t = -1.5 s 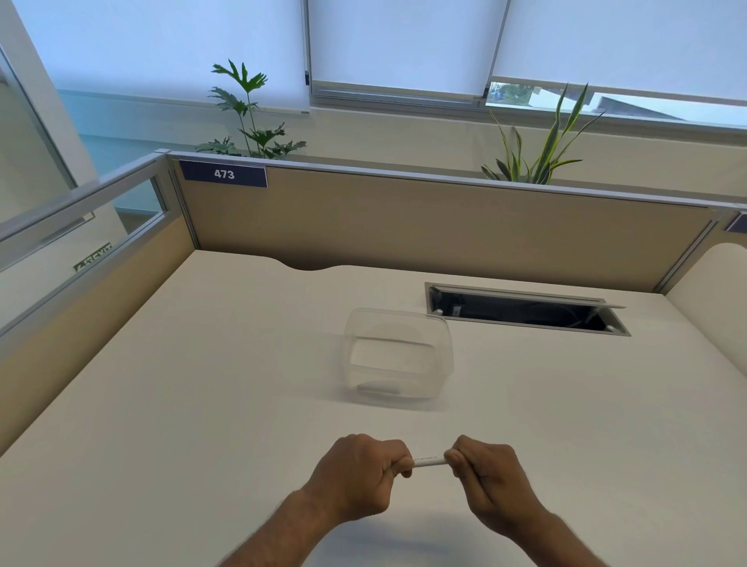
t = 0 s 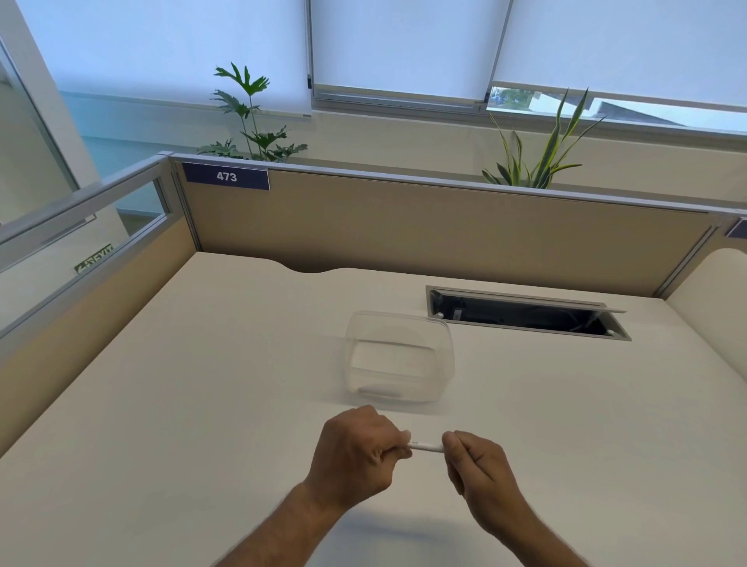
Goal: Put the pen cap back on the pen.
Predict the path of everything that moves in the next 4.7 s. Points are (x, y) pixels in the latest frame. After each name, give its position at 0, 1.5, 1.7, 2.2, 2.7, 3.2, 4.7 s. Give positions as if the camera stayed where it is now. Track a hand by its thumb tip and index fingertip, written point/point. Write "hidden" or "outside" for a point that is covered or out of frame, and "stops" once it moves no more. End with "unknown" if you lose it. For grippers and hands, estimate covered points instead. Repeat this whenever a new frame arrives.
white pen with black ends: (425, 447) (424, 439) (416, 429) (441, 434) (461, 428) (463, 432) (426, 461)
left hand: (407, 451)/(404, 443) (408, 440)/(407, 431) (414, 431)/(411, 430) (403, 442)/(394, 421) (372, 467)/(344, 419) stops
right hand: (445, 436)/(459, 478) (443, 415)/(458, 469) (449, 410)/(433, 428) (444, 398)/(431, 395) (474, 371)/(467, 427) (474, 382)/(478, 435) (443, 481)/(421, 484)

